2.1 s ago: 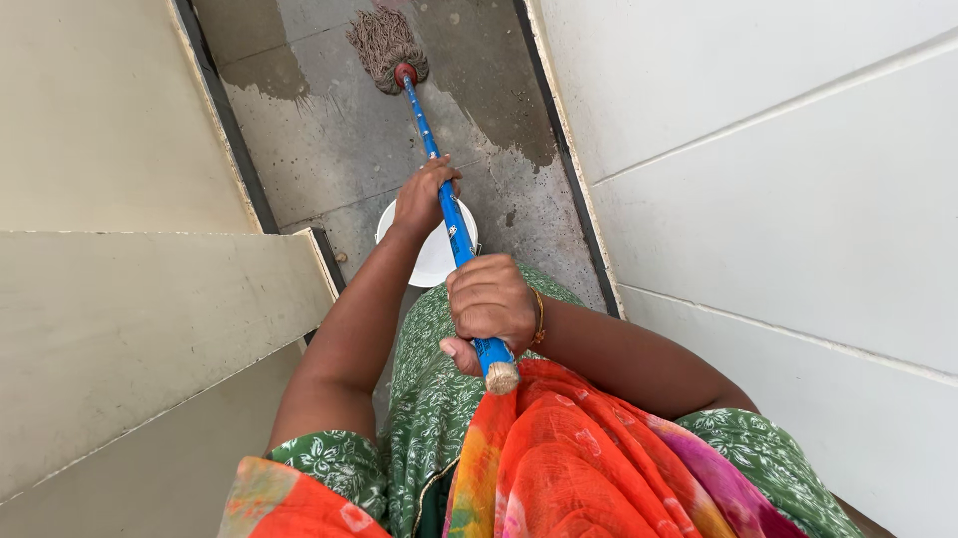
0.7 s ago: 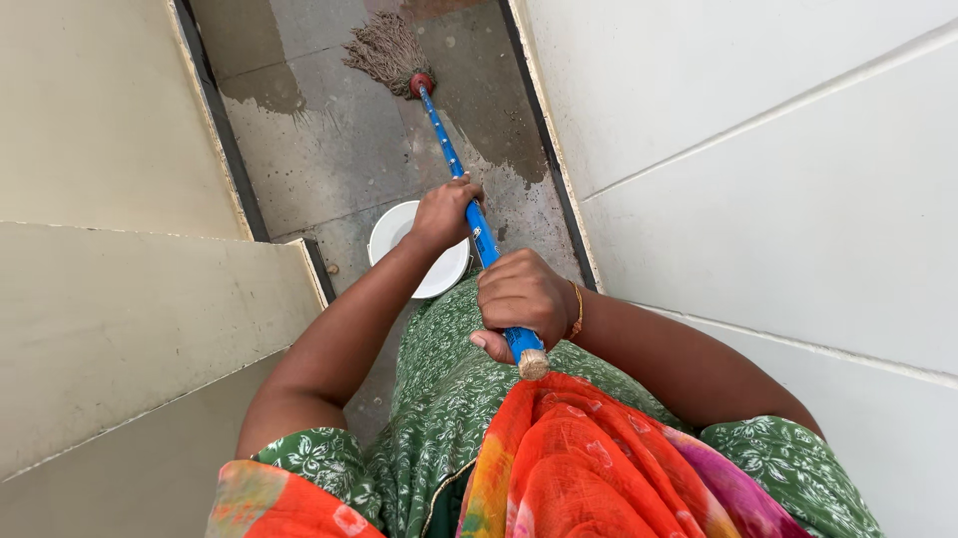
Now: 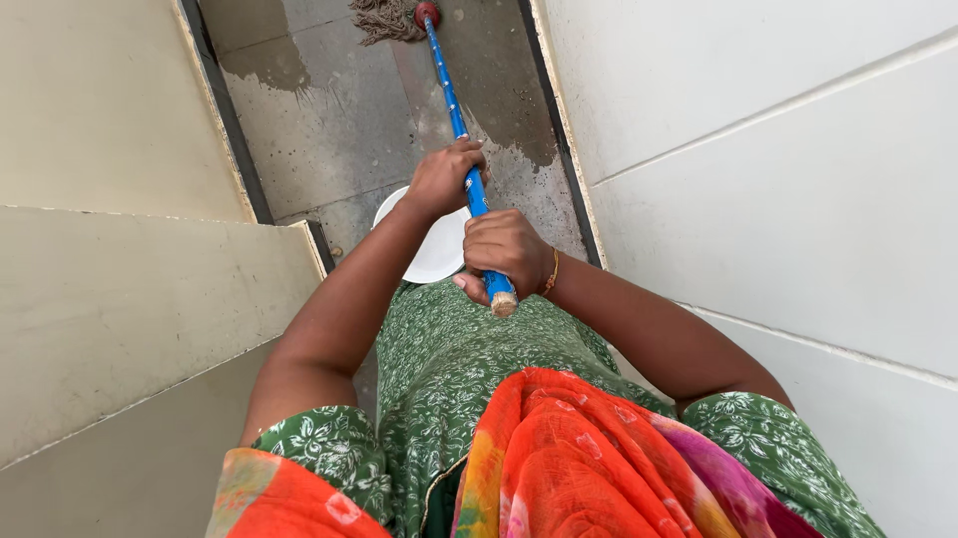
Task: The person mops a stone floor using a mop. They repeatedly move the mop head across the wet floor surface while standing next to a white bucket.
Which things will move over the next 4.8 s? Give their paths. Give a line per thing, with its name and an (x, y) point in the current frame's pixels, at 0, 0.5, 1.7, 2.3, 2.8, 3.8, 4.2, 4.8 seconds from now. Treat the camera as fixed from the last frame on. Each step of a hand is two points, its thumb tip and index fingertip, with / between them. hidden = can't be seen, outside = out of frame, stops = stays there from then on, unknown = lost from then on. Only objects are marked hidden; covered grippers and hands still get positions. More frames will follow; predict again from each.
string mop with blue handle: (458, 123) (440, 86) (476, 137) (457, 109) (471, 127) (471, 138) (498, 134) (485, 116)
left hand: (482, 179)/(477, 171) (462, 132)/(461, 124) (503, 208)/(495, 202) (479, 168)/(472, 165) (500, 202)/(490, 197) (479, 201)/(472, 198) (506, 202)/(501, 195) (489, 180)/(490, 173)
right hand: (462, 279)/(488, 271) (434, 206)/(455, 199) (494, 318)/(527, 306) (456, 252)/(479, 241) (476, 301)/(508, 281) (441, 300)/(469, 286) (486, 302)/(512, 292) (463, 264)/(479, 252)

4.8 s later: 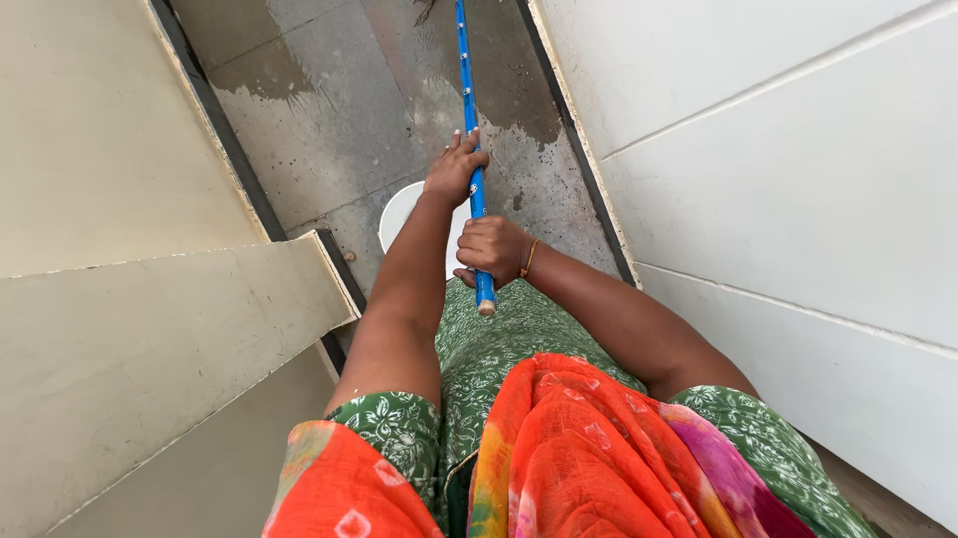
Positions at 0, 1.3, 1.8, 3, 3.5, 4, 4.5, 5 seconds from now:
string mop with blue handle: (470, 114) (519, 170) (489, 151) (403, 217) (383, 176) (366, 226) (343, 145) (402, 229)
left hand: (485, 175)/(485, 167) (540, 234)/(524, 230) (495, 213)/(491, 210) (457, 278)/(446, 275) (430, 220)/(426, 223) (426, 268)/(421, 265) (402, 168)/(399, 164) (476, 256)/(470, 255)
right hand: (460, 276)/(475, 262) (494, 383)/(535, 360) (461, 334)/(488, 314) (440, 463)/(465, 419) (418, 329)/(425, 318) (397, 412)/(413, 397) (389, 258)/(396, 255) (497, 361)/(508, 357)

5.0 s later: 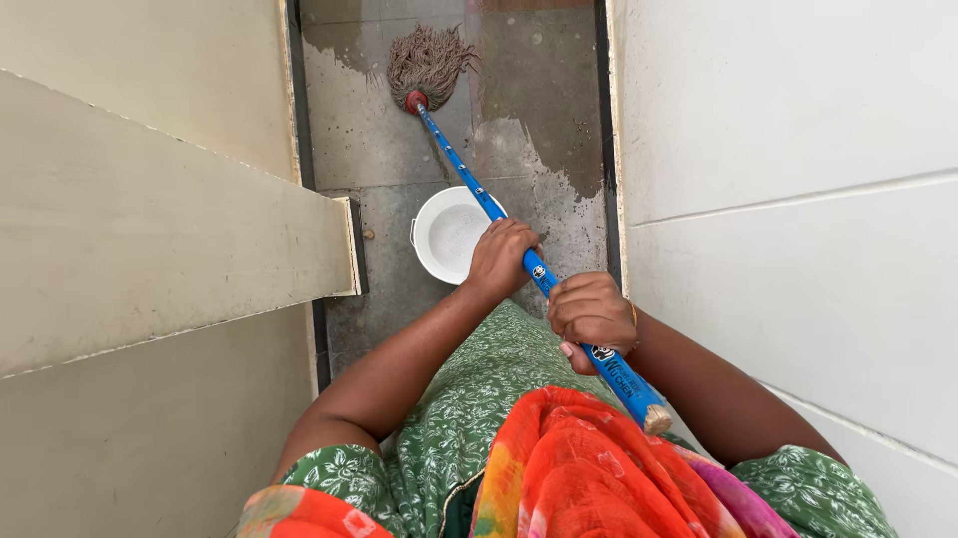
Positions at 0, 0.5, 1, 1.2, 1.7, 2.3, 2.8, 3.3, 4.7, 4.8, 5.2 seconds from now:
string mop with blue handle: (489, 205) (434, 131) (433, 108) (417, 129) (452, 178) (427, 190) (388, 144) (383, 207) (426, 129) (432, 130) (412, 136)
left hand: (529, 257)/(526, 254) (462, 181)/(460, 177) (470, 157)/(463, 147) (451, 166)/(450, 163) (499, 217)/(493, 215) (473, 228)/(467, 223) (433, 182)/(429, 177) (416, 266)/(419, 253) (437, 187)/(447, 172) (447, 186)/(453, 172) (436, 203)/(443, 189)
right hand: (556, 340)/(571, 337) (478, 238)/(475, 230) (460, 185)/(454, 173) (444, 201)/(430, 175) (505, 263)/(478, 244) (490, 270)/(463, 257) (443, 214)/(423, 201) (417, 315)/(404, 294) (437, 208)/(430, 194) (447, 218)/(442, 202) (416, 231)/(414, 216)

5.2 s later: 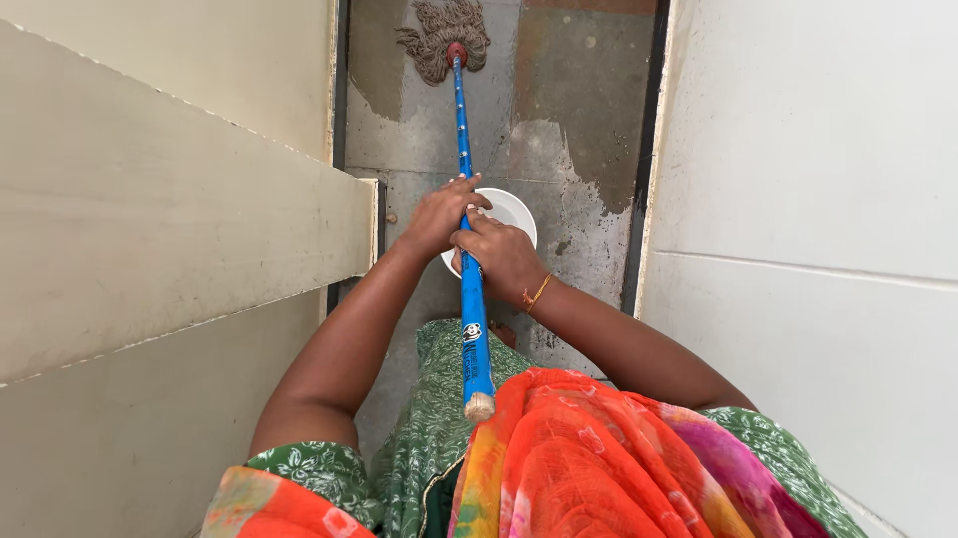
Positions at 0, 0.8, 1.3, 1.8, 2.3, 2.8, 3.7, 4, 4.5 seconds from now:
string mop with blue handle: (464, 158) (468, 83) (487, 72) (468, 36) (494, 66) (497, 8) outside (513, 9) (534, 51)
left hand: (475, 224)/(483, 211) (480, 161)/(487, 146) (498, 149)/(500, 140) (479, 102)/(484, 86) (509, 135)/(511, 124) (498, 72)/(506, 54) (541, 47)/(540, 38) (506, 84)/(520, 65) (527, 135)/(532, 130)
right hand: (457, 258)/(457, 242) (470, 182)/(469, 168) (495, 164)/(496, 152) (476, 117)/(475, 100) (489, 162)/(492, 153) (490, 74)/(493, 63) (529, 51)/(530, 43) (503, 95)/(509, 75) (506, 134)/(516, 124)

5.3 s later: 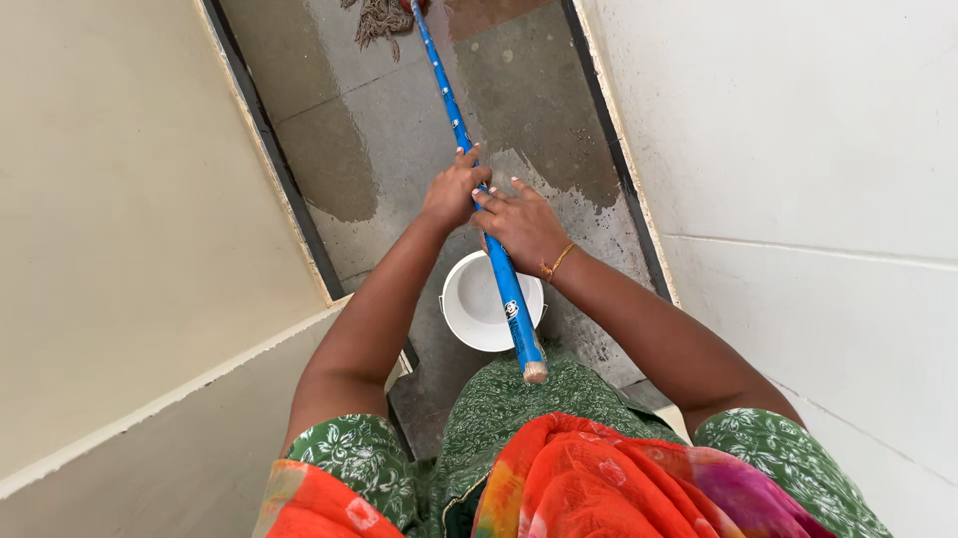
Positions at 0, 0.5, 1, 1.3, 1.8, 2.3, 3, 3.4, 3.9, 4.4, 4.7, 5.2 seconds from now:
string mop with blue handle: (461, 134) (476, 198) (481, 101) (510, 172) (507, 143) (558, 199) (550, 216) (512, 219) (560, 267) (581, 237) (613, 314) (560, 234)
left hand: (478, 195)/(480, 183) (487, 273)/(480, 268) (481, 164)/(485, 155) (498, 233)/(503, 226) (502, 200)/(507, 194) (567, 257)/(562, 253) (537, 277)/(541, 264) (505, 259)/(508, 254) (564, 313)/(565, 303) (578, 279)/(583, 269) (617, 348)/(619, 339) (567, 268)/(569, 267)
right hand: (483, 240)/(477, 223) (481, 347)/(485, 330) (482, 205)/(482, 192) (489, 293)/(500, 277) (503, 244)/(506, 235) (566, 315)/(567, 305) (529, 343)/(537, 325) (479, 320)/(485, 310) (551, 390)/(551, 385) (582, 351)/(579, 345) (621, 432)/(617, 432) (572, 333)/(573, 334)

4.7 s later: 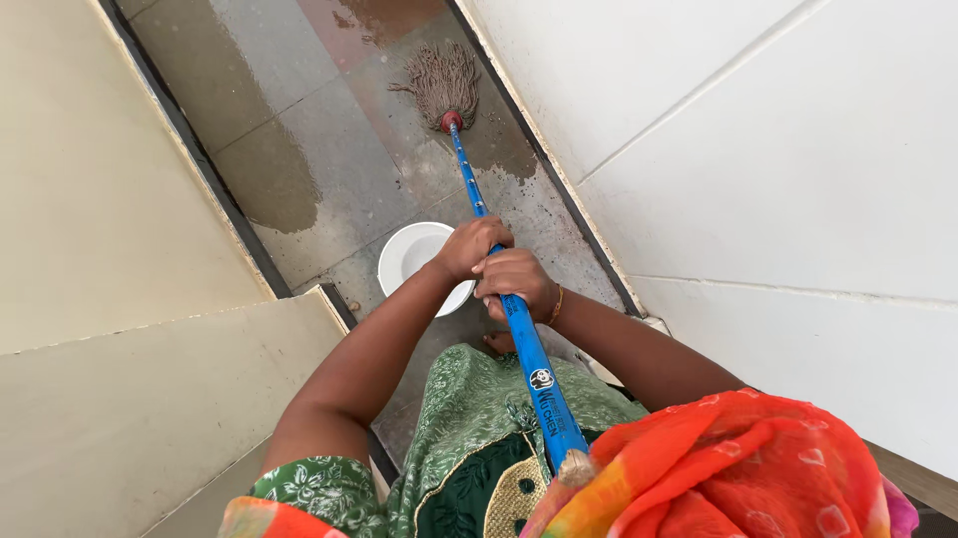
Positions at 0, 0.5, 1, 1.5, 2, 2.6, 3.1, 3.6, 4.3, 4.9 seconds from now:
string mop with blue handle: (477, 203) (441, 165) (431, 171) (423, 188) (412, 200) (422, 222) (410, 242) (389, 192) (385, 206) (352, 208)
left hand: (506, 252)/(507, 245) (468, 208)/(469, 207) (472, 208)/(467, 203) (455, 226)/(454, 223) (462, 237)/(455, 232) (444, 260)/(443, 259) (425, 284)/(426, 276) (395, 226)/(395, 210) (379, 246)/(380, 233) (346, 258)/(352, 232)
right hand: (489, 291)/(482, 287) (458, 240)/(457, 238) (441, 249)/(440, 239) (432, 270)/(429, 265) (412, 274)/(414, 268) (424, 318)/(424, 308) (400, 351)/(404, 336) (360, 261)/(358, 238) (403, 215)/(384, 194) (360, 202)/(350, 182)

